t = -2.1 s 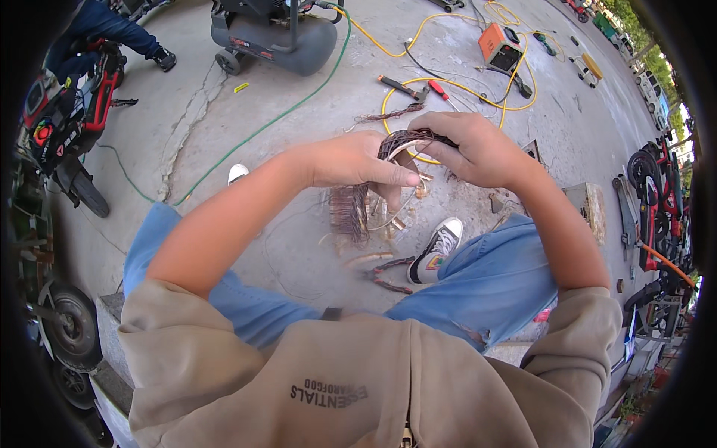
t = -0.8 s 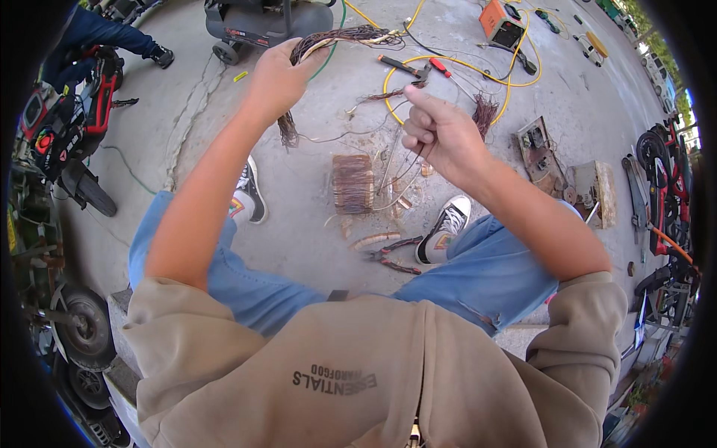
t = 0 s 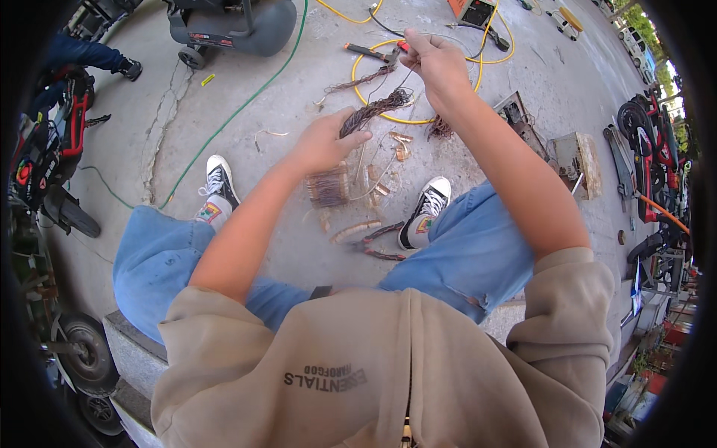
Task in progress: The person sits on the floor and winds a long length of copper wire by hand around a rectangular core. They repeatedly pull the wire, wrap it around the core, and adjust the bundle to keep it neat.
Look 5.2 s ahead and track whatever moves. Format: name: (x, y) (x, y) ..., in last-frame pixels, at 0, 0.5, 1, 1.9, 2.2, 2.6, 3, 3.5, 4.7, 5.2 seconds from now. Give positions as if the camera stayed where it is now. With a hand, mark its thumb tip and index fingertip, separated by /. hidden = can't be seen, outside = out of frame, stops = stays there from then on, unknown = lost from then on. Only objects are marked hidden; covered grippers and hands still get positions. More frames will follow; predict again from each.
long bundle of copper wire with a white strand: (358, 116) (319, 103) (310, 115) (296, 111) (295, 125) (285, 135) (261, 178) (262, 177) (294, 189) (306, 195)
left hand: (369, 140)/(358, 124) (317, 120)/(316, 126) (315, 122)/(321, 126) (285, 129)/(278, 131) (286, 137)/(282, 147) (274, 171)/(258, 154) (233, 196)/(233, 196) (245, 177)/(247, 170) (283, 179)/(288, 201) (308, 185)/(308, 188)
right hand: (407, 30)/(406, 50) (372, 111)/(388, 120) (368, 133)/(341, 108) (319, 130)/(338, 132) (342, 130)/(337, 119) (306, 132)/(308, 123) (272, 188)/(281, 176) (267, 187)/(284, 180) (358, 169)/(355, 175) (356, 173)/(351, 179)

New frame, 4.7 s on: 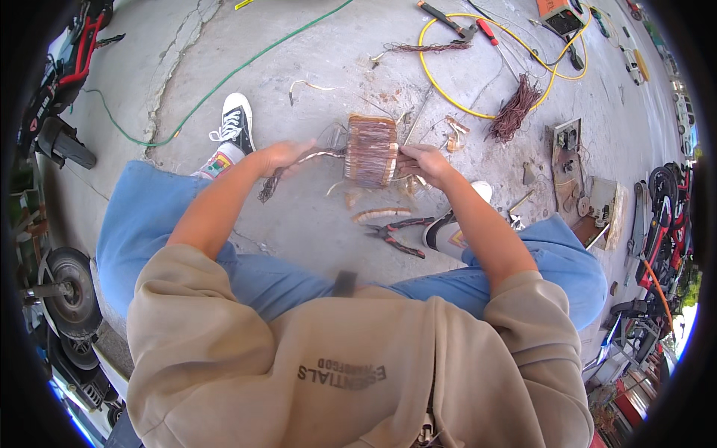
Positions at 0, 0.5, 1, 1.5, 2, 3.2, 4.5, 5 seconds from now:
long bundle of copper wire with a white strand: (325, 152) (336, 160) (339, 147) (496, 87) (493, 112) (254, 107) (278, 154) (283, 183)
left hand: (315, 139)/(315, 164) (341, 149)/(339, 150) (334, 154)/(332, 145) (395, 118)/(393, 108) (461, 152)/(453, 157) (189, 61)/(183, 49) (266, 177)/(251, 173) (268, 194)/(245, 198)
right hand: (403, 148)/(397, 152) (399, 151)/(391, 154) (395, 161)/(394, 152) (537, 107)/(540, 101) (521, 140)/(524, 136) (279, 132)/(298, 125) (297, 161)/(303, 153) (304, 181)/(309, 168)

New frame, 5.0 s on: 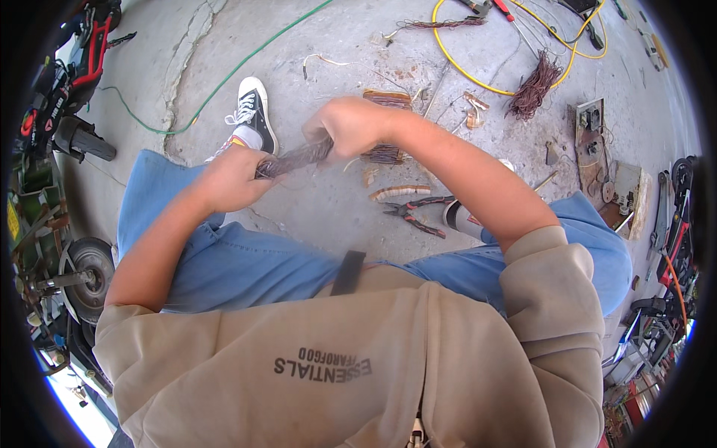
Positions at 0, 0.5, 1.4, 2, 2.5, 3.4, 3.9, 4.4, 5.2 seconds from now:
long bundle of copper wire with a white strand: (294, 159) (312, 187) (294, 131) (345, 128) (416, 135) (331, 43) (283, 134) (341, 133) (502, 127)
left hand: (279, 171)/(257, 176) (316, 210)/(296, 227) (299, 135)/(295, 132) (356, 119)/(364, 123) (336, 94)/(335, 101) (286, 40)/(300, 44) (293, 137)/(286, 130) (337, 144)/(342, 132) (364, 96)/(358, 83)
right hand: (316, 157)/(320, 144) (333, 173)/(327, 169) (426, 57)/(424, 61) (409, 121)/(401, 120) (442, 132)/(437, 132) (399, 70)/(399, 69) (386, 72)/(386, 72) (409, 118)/(401, 126) (536, 140)/(534, 148)

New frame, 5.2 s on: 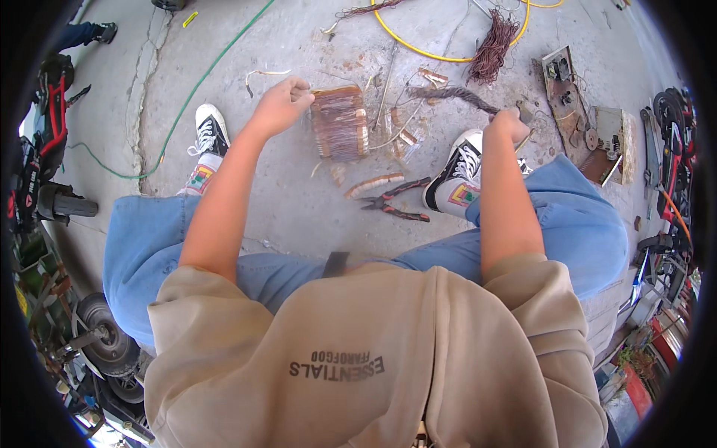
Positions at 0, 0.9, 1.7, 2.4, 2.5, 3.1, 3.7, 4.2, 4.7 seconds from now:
long bundle of copper wire with a white strand: (468, 96) (471, 2) (177, 105) (161, 173) (169, 173) (213, 167) (246, 189) (239, 143) (312, 98)
right hand: (507, 103)/(505, 112) (493, 23)/(481, 22) (245, 129)/(238, 143) (215, 221)/(228, 193) (213, 216)/(232, 198) (236, 199)/(274, 198) (269, 160)/(273, 138) (288, 72)/(265, 48) (323, 20)/(327, 48)

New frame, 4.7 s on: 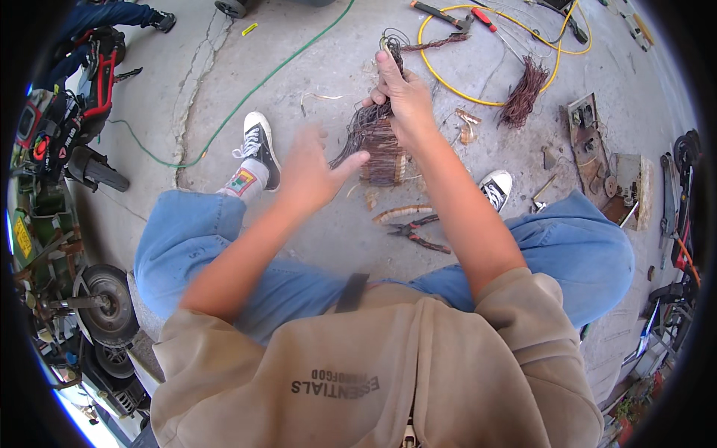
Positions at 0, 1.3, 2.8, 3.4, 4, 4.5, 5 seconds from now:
long bundle of copper wire with a white strand: (362, 121) (341, 145) (411, 164) (409, 146) (513, 87) (493, 111) (501, 76)
left hand: (353, 149)/(314, 126) (319, 136)/(326, 140) (357, 164)/(359, 152) (344, 151)/(347, 150) (343, 114)/(343, 111) (446, 155)/(443, 158) (403, 121)/(394, 123)
right hand: (379, 55)/(378, 79) (410, 143)/(405, 144) (411, 145)/(407, 150) (420, 123)/(413, 133) (573, 89)/(564, 91) (533, 75)/(526, 95) (482, 62)/(483, 83)

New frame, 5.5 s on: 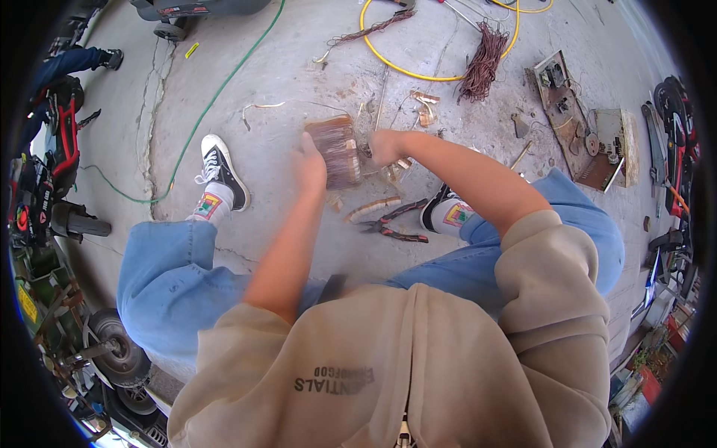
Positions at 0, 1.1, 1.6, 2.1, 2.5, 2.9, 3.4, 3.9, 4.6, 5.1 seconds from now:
long bundle of copper wire with a white strand: (367, 149) (342, 149) (356, 29) (332, 49) (305, 116) (271, 141) (283, 179) (300, 165) (416, 103) outside
copper-wound toroidal core: (334, 152) (307, 157) (311, 160) (353, 157) (330, 153) stops
left hand: (305, 133)/(309, 146) (269, 129)/(283, 136) (268, 140)/(281, 145) (347, 147)/(311, 146) (260, 172)/(223, 155) (278, 166)/(257, 150) (274, 190)/(278, 205) (290, 171)/(285, 184) (291, 120)/(292, 126) (313, 81)/(314, 80)
right hand: (375, 167)/(385, 159) (348, 164)/(350, 158) outside/(336, 10) outside (352, 39)/(349, 57) (289, 76)/(280, 95) (372, 106)/(367, 112) (357, 138)/(351, 138) (455, 93)/(457, 96) outside

